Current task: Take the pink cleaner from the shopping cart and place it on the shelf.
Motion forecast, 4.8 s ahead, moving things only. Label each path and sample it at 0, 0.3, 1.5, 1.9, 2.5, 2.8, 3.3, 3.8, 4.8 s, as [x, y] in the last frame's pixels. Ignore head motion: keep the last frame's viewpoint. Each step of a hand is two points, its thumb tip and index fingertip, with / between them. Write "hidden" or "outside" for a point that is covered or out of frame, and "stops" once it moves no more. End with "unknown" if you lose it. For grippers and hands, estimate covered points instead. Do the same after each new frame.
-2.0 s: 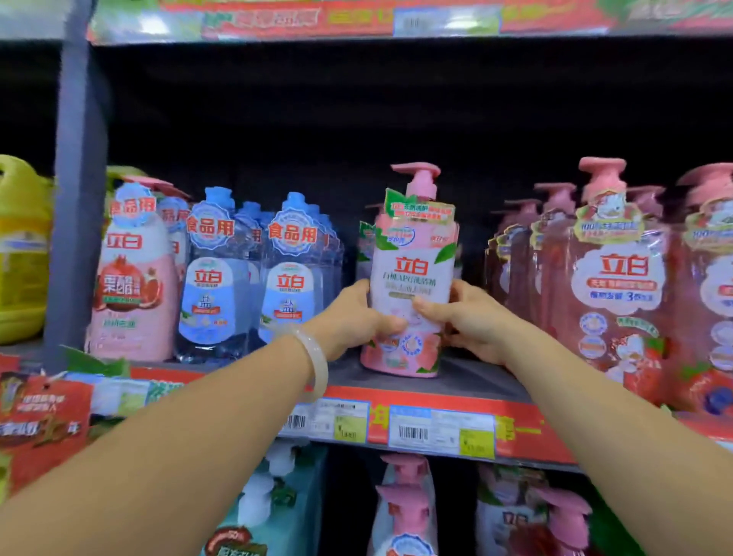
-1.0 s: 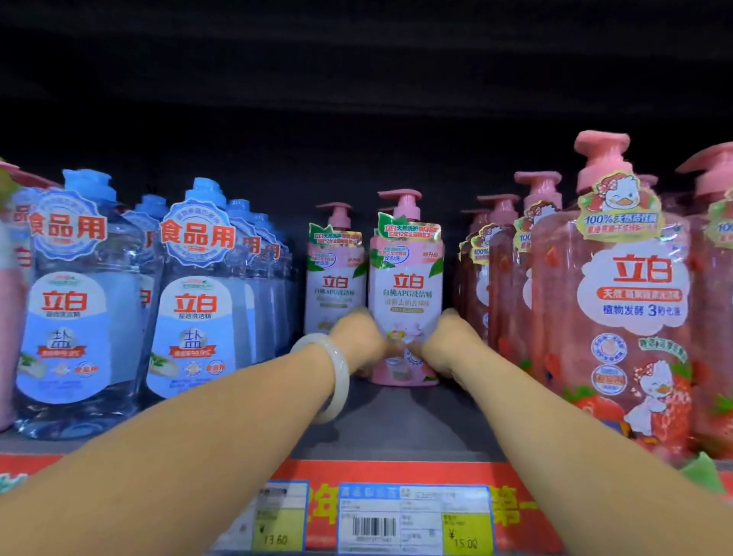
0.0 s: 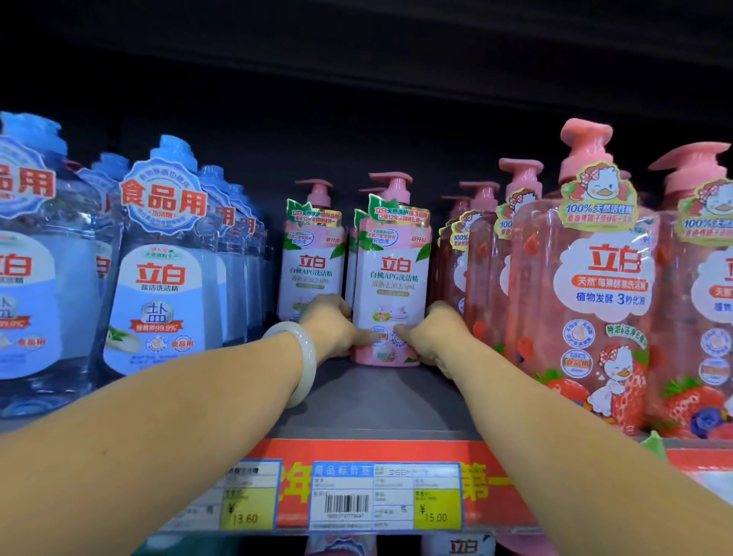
pink pump bottle of dish soap: hidden hidden hidden hidden hidden hidden hidden [344, 111] [330, 275]

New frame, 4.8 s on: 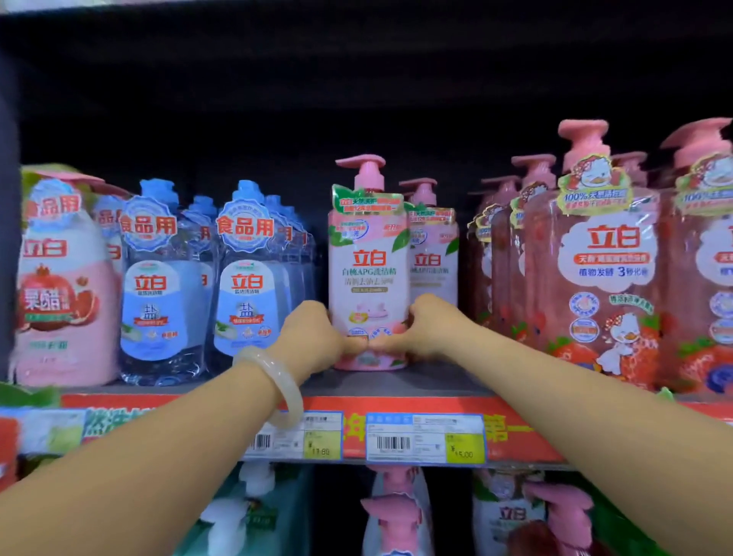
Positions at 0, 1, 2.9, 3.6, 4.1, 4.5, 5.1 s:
pink pump bottle of dish soap: hidden hidden hidden hidden hidden outside [246, 355]
left hand: [373, 341]/[341, 334] [362, 326]/[333, 327] unknown

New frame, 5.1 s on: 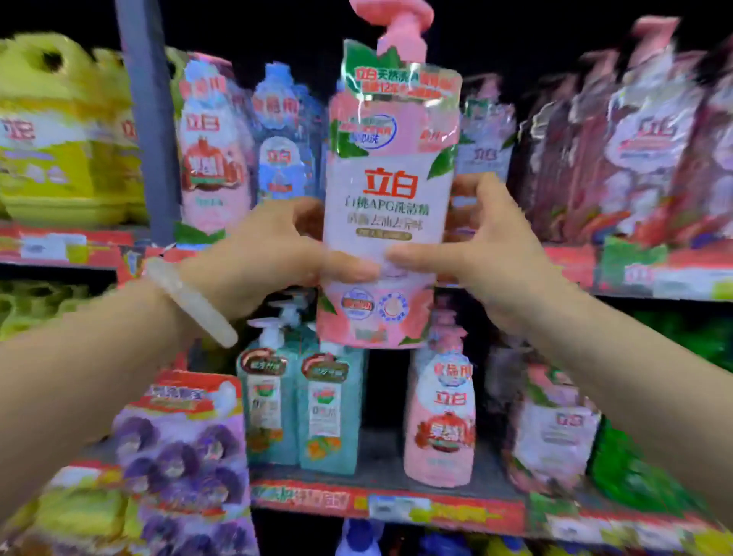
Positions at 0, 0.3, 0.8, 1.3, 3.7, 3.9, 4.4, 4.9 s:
pink pump bottle of dish soap: [385, 201] [479, 96] [492, 162] [497, 162] hidden hidden hidden hidden
left hand: [374, 295]/[373, 231] [467, 167]/[471, 137] [492, 202]/[487, 176] [492, 231]/[473, 216] outside outside outside outside
right hand: [387, 258]/[432, 192] [482, 145]/[512, 85] [496, 188]/[511, 172] [491, 208]/[510, 191] outside outside outside outside

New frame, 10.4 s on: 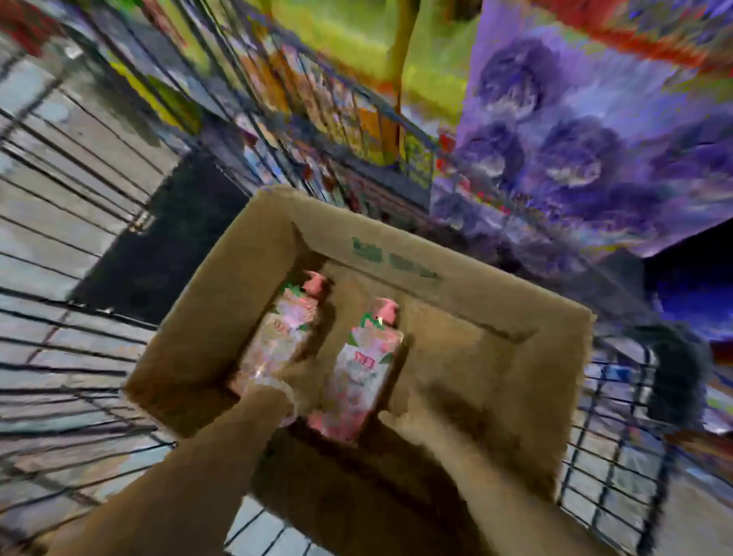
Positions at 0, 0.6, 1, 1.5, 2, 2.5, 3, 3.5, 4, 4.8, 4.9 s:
pink pump bottle of dish soap: [357, 373] [342, 382] [385, 329] hidden hidden hidden hidden hidden hidden hidden hidden

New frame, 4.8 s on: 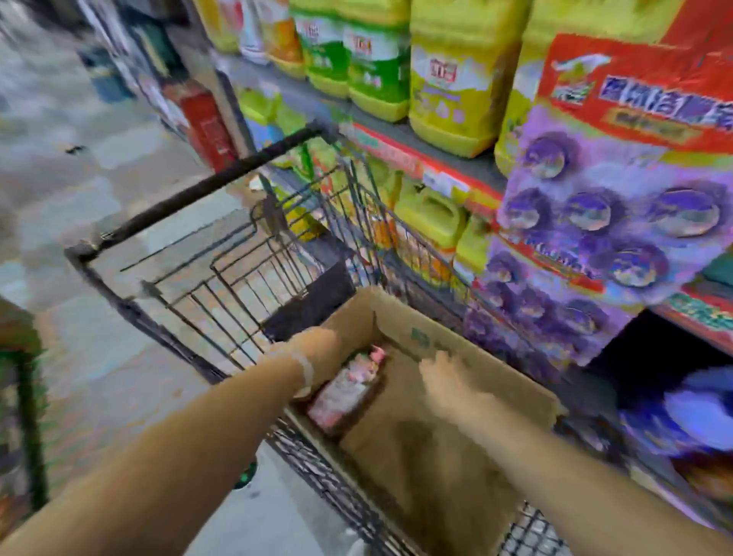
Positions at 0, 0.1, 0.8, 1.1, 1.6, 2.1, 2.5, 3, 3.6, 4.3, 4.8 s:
pink pump bottle of dish soap: [346, 390] [346, 390] [352, 391] [359, 396] [375, 400] [431, 365] outside hidden hidden hidden hidden
left hand: [340, 357]/[340, 345] [330, 372]/[332, 359] [353, 399]/[345, 389] [355, 404]/[346, 384] [371, 410]/[362, 393] [425, 398]/[425, 368] outside/[684, 310] unknown
right hand: [430, 391]/[423, 367] [405, 393]/[401, 371] [352, 402]/[354, 399] [354, 396]/[364, 408] [372, 402]/[386, 408] [432, 379]/[446, 364] outside unknown

